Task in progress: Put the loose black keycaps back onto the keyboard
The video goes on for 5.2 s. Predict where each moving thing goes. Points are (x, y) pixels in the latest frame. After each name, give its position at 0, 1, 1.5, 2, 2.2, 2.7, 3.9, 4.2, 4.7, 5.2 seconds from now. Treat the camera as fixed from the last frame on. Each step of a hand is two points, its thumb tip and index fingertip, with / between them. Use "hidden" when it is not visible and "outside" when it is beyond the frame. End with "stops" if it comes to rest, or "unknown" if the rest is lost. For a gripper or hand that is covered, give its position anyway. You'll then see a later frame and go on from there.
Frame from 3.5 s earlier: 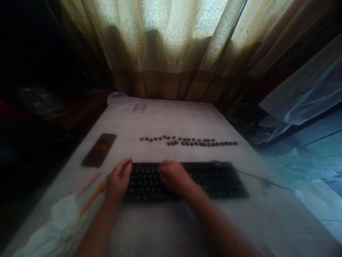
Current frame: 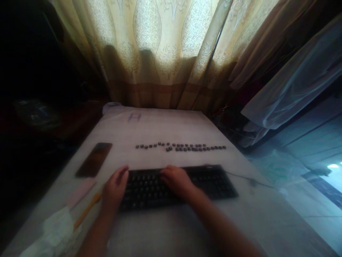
black keycap: (161, 175) (158, 175) (158, 176) hidden hidden hidden (159, 177) (162, 173) (155, 178) (154, 181)
left hand: (127, 172)/(127, 167) (127, 172)/(127, 167) (127, 173)/(127, 167) (127, 172)/(128, 167) (127, 173)/(128, 167) (127, 172)/(127, 167) (128, 173)/(128, 167) (129, 173)/(129, 167) (154, 186)/(153, 178) (154, 187)/(154, 183)
right hand: (163, 177)/(160, 176) (159, 178)/(157, 176) (161, 178)/(160, 179) (160, 176)/(159, 179) (160, 176)/(160, 177) (162, 176)/(160, 179) (160, 179)/(157, 179) (163, 173)/(158, 170) (157, 179)/(151, 174) (155, 185)/(151, 183)

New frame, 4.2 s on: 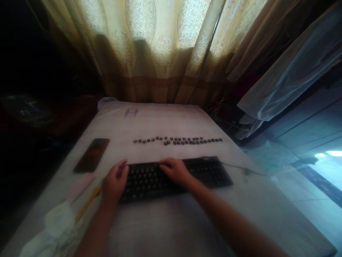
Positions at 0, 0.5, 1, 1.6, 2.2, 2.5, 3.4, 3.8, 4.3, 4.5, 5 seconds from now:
black keycap: (160, 166) (153, 171) (153, 174) (160, 166) (154, 170) (159, 166) (158, 168) stops
left hand: (127, 167)/(127, 161) (152, 178)/(152, 171) (153, 179)/(152, 176) (130, 170)/(131, 165) (148, 173)/(150, 168) (158, 172)/(156, 165) (155, 170)/(156, 167) (155, 171)/(158, 167) (153, 171)/(157, 167) (152, 170)/(155, 168) (147, 178)/(155, 171)
right hand: (161, 166)/(157, 164) (155, 172)/(149, 167) (154, 178)/(149, 176) (161, 168)/(158, 170) (158, 169)/(155, 168) (161, 164)/(157, 171) (164, 170)/(158, 168) (160, 172)/(158, 171) stops

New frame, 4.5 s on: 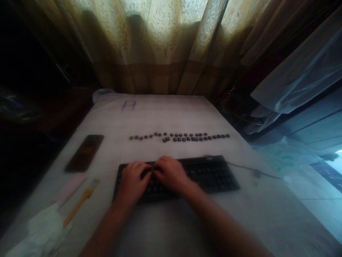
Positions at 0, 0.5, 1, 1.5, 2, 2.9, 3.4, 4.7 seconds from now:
black keycap: (165, 141) (165, 141) (165, 141) (165, 141) (164, 139) (158, 168) (159, 170) hidden
left hand: (147, 171)/(151, 168) (140, 180)/(150, 172) (140, 180)/(150, 172) (136, 180)/(149, 171) (136, 180)/(149, 171) (140, 180)/(150, 172) (152, 184)/(157, 173) (152, 183)/(157, 172)
right hand: (155, 170)/(153, 169) (155, 170)/(153, 170) (159, 166)/(155, 167) (171, 151)/(168, 150) (166, 141)/(164, 138) (160, 170)/(158, 169) (161, 169)/(160, 172) (166, 166)/(161, 167)

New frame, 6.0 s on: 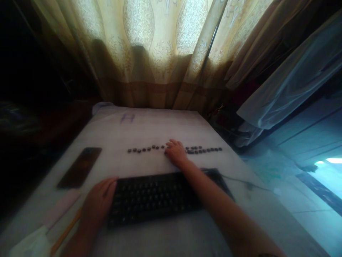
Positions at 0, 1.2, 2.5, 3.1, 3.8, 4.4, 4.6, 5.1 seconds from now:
black keycap: (166, 153) (166, 157) (162, 180) (161, 180) hidden hidden hidden hidden
right hand: (166, 153)/(165, 154) (166, 158)/(166, 158) (164, 181)/(160, 179) (163, 180)/(161, 182) (175, 170)/(174, 172) (180, 154)/(176, 154) (175, 152)/(174, 152) (172, 154)/(171, 153)

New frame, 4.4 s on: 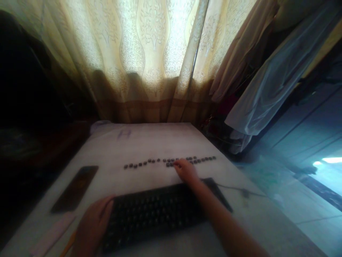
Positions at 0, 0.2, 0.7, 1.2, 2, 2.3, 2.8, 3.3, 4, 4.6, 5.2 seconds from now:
black keycap: (168, 165) (168, 165) (168, 164) (164, 196) (161, 194) (163, 194) (164, 193) (163, 193) stops
left hand: (110, 203)/(113, 198) (110, 203)/(113, 198) (111, 202)/(113, 198) (112, 202)/(114, 197) (112, 203)/(114, 197) (112, 203)/(114, 197) (112, 203)/(114, 197) (112, 203)/(115, 198) (112, 203)/(115, 198) (113, 203)/(115, 197) (143, 212)/(146, 200)
right hand: (175, 166)/(172, 166) (171, 165)/(170, 165) (168, 167)/(168, 166) (166, 199)/(163, 196) (165, 195)/(160, 196) (165, 195)/(161, 194) (167, 195)/(164, 194) (165, 195)/(162, 195) (164, 198)/(162, 196) (165, 198)/(164, 196) (165, 198)/(161, 196)

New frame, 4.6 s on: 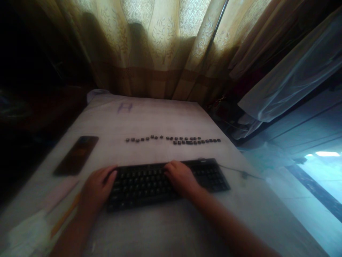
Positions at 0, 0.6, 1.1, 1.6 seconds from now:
left hand: (114, 172)/(116, 167) (145, 183)/(148, 172) (161, 185)/(164, 173) (161, 184)/(164, 173)
right hand: (166, 172)/(165, 170) (166, 172)/(162, 170) (172, 173)/(164, 171) (174, 173)/(166, 171)

